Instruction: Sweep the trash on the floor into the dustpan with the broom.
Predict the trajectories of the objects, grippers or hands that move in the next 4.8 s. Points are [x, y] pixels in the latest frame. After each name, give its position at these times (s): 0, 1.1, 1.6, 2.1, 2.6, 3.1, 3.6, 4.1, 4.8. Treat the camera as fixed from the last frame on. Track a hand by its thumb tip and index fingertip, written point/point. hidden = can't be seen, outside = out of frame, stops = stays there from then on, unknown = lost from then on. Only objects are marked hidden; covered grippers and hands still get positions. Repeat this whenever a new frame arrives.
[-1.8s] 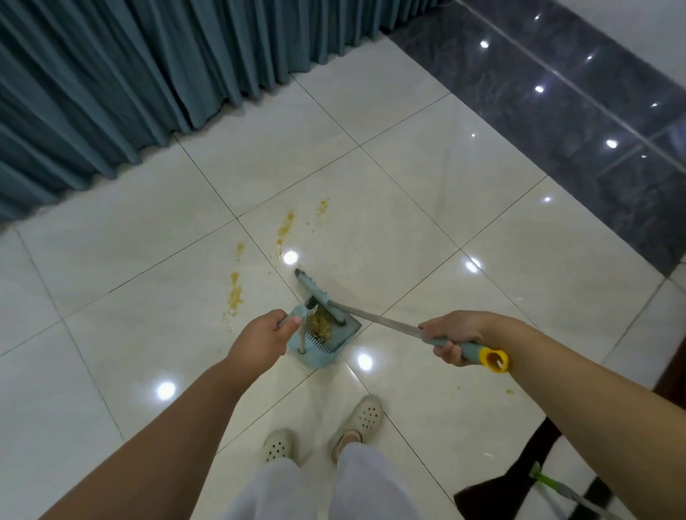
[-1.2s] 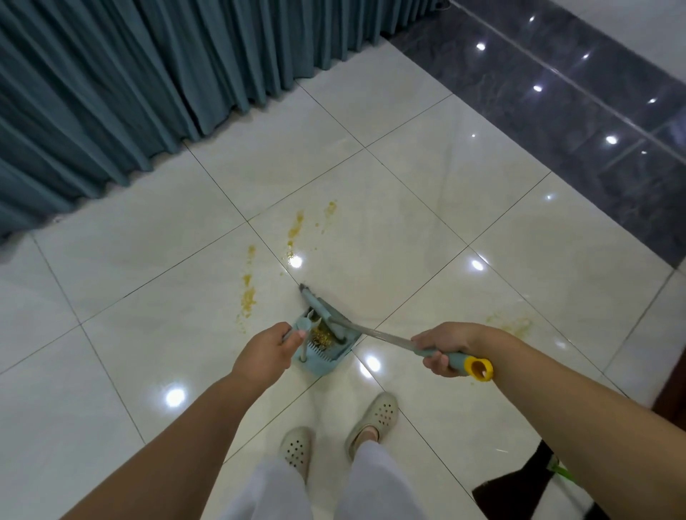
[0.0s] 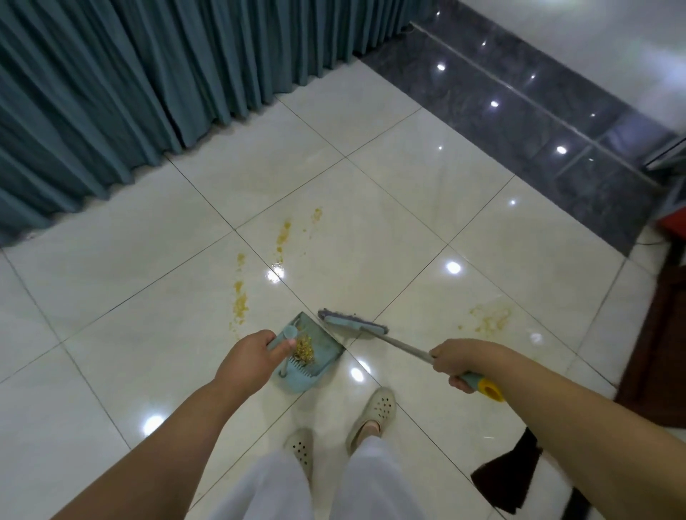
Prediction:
teal broom with yellow handle tip: [399, 344] [388, 355] [356, 383] [355, 359] [357, 402] [353, 388] [319, 471] [302, 511] outside
teal long-handled dustpan: [308, 353] [305, 362] [287, 379] [274, 387] [279, 427] [256, 471] [239, 483] [221, 508] outside
left hand: [292, 336]/[271, 358] [286, 338]/[274, 365] [265, 356]/[250, 384] [244, 370]/[227, 399] [237, 417]/[216, 452] [207, 463]/[191, 505] [201, 445]/[189, 479] [189, 466]/[183, 501] [146, 512]/outside
right hand: [443, 365]/[439, 371] [432, 380]/[423, 377] [393, 407]/[390, 404] [381, 382]/[383, 389] [397, 431]/[391, 424] [369, 414]/[376, 428] [360, 493]/[359, 496] outside outside

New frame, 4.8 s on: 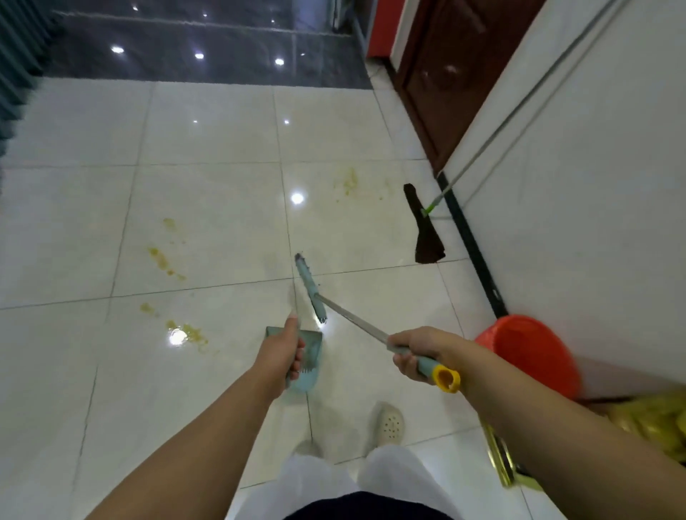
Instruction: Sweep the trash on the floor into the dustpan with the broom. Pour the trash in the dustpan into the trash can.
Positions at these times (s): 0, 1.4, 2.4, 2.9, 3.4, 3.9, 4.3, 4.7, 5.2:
teal broom with yellow handle tip: [359, 322] outside outside outside outside outside [555, 317] [523, 280] [534, 282]
teal long-handled dustpan: [300, 357] outside outside outside outside [557, 432] [478, 325] [464, 292] [462, 294]
left hand: [296, 312]/[304, 344] outside outside outside outside [536, 411]/[498, 419] [474, 328]/[465, 353] [472, 315]/[468, 334] [477, 314]/[480, 342]
right hand: [388, 347]/[394, 356] outside outside outside outside outside [546, 339]/[546, 343] [529, 307]/[523, 312] [541, 314]/[532, 323]

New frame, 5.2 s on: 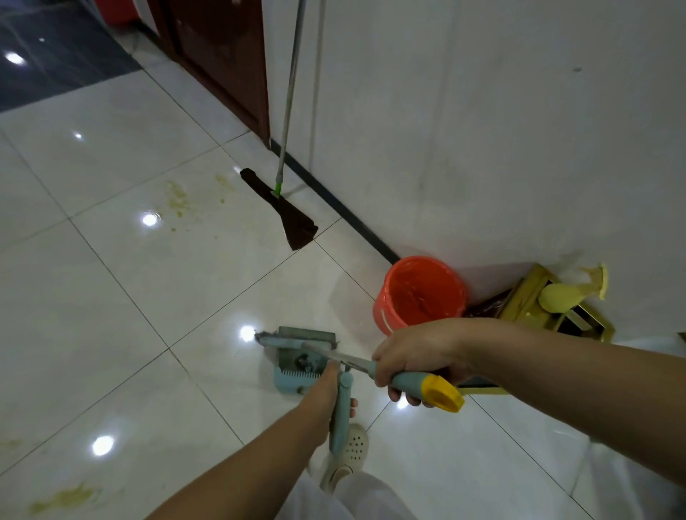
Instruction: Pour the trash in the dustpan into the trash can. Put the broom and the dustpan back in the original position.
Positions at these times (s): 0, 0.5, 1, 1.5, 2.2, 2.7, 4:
teal broom with yellow handle tip: [348, 360] [362, 402] [358, 387] [362, 302] [409, 217] [415, 207] [394, 229]
teal long-handled dustpan: [303, 361] [309, 358] [297, 348] [309, 291] [392, 187] [403, 174] [362, 271]
left hand: [335, 358]/[352, 386] [359, 391]/[357, 403] [345, 380]/[344, 383] [359, 289]/[362, 299] [423, 183]/[429, 187] [443, 170]/[443, 171] [300, 19]/[309, 17]
right hand: [377, 382]/[377, 383] [378, 403]/[382, 413] [357, 370]/[359, 389] [366, 276]/[360, 258] [446, 135]/[447, 127] [449, 120]/[444, 118] outside

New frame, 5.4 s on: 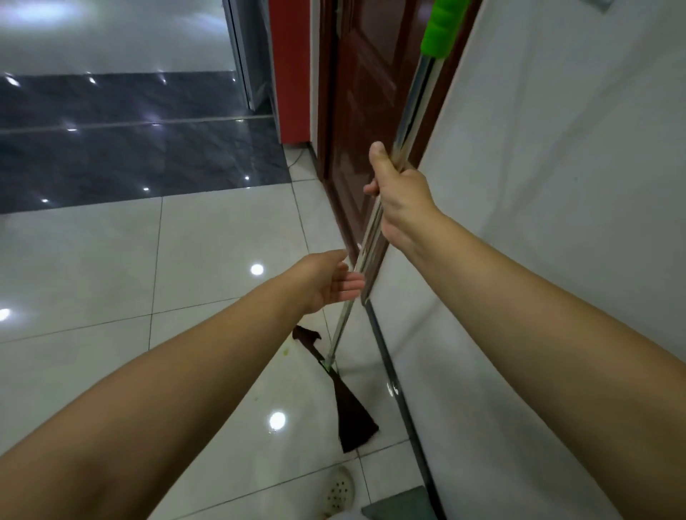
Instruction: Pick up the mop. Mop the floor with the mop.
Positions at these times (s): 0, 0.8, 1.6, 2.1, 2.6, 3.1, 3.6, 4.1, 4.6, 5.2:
green-handled mop with brown cloth: [375, 220] [276, 313] outside outside outside outside outside [238, 439] [303, 508] outside
left hand: [346, 254]/[355, 267] [180, 396]/[182, 412] outside outside outside outside outside [198, 447]/[204, 445] [260, 517]/outside outside
right hand: [372, 144]/[368, 166] [73, 420]/[83, 444] outside unknown

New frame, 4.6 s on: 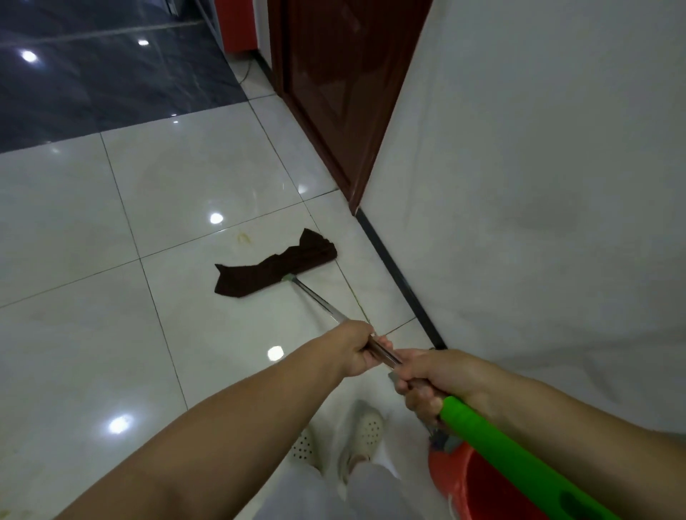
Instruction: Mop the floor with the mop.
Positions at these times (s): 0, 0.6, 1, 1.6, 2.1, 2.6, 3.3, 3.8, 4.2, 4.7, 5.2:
green-handled mop with brown cloth: [375, 346] [474, 326] [444, 270] [344, 176] [276, 176] [302, 242] [347, 321] [424, 307] [405, 290] [285, 217] [188, 141]
left hand: [369, 332]/[376, 337] [462, 316]/[470, 321] [429, 263]/[437, 264] [334, 174]/[339, 172] [273, 172]/[279, 171] [286, 235]/[295, 239] [328, 318]/[341, 313] [403, 300]/[417, 301] [385, 279]/[396, 284] [277, 211]/[285, 216] [184, 145]/[189, 143]
right hand: [393, 379]/[379, 365] [507, 345]/[487, 334] [468, 275]/[446, 270] [357, 174]/[341, 175] [281, 177]/[274, 178] [316, 246]/[303, 247] [380, 323]/[348, 320] [467, 312]/[427, 302] [434, 300]/[403, 291] [296, 218]/[276, 207] [185, 134]/[181, 137]

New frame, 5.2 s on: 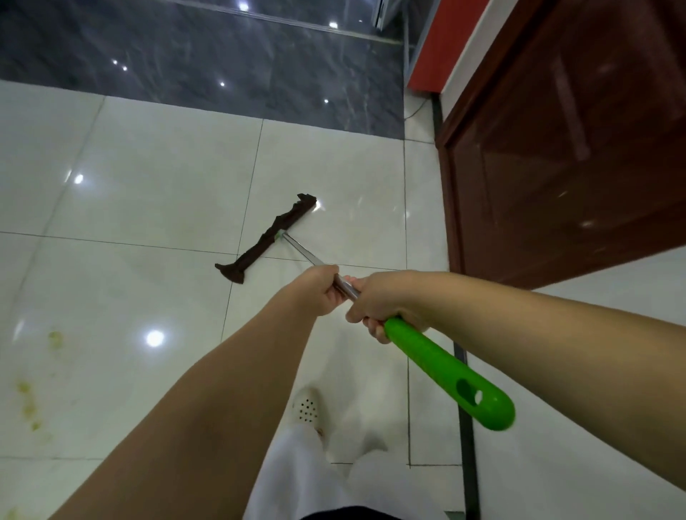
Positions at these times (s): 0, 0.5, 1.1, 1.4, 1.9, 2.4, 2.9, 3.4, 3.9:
green-handled mop with brown cloth: [346, 288] [340, 255] [472, 224] [462, 210] [386, 161] [285, 117] [225, 101] [245, 54] [269, 39]
left hand: [338, 270]/[344, 278] [327, 244]/[336, 250] [444, 222]/[460, 223] [433, 211]/[447, 209] [361, 168]/[372, 167] [270, 131]/[278, 126] [218, 119]/[221, 105] [229, 78]/[234, 67] [253, 64]/[259, 52]
right hand: [352, 313]/[343, 293] [361, 272]/[347, 264] [511, 226]/[470, 212] [506, 208]/[463, 203] [421, 148]/[379, 144] [310, 98]/[273, 106] [251, 87]/[230, 105] [273, 30]/[242, 51] [294, 11]/[277, 35]

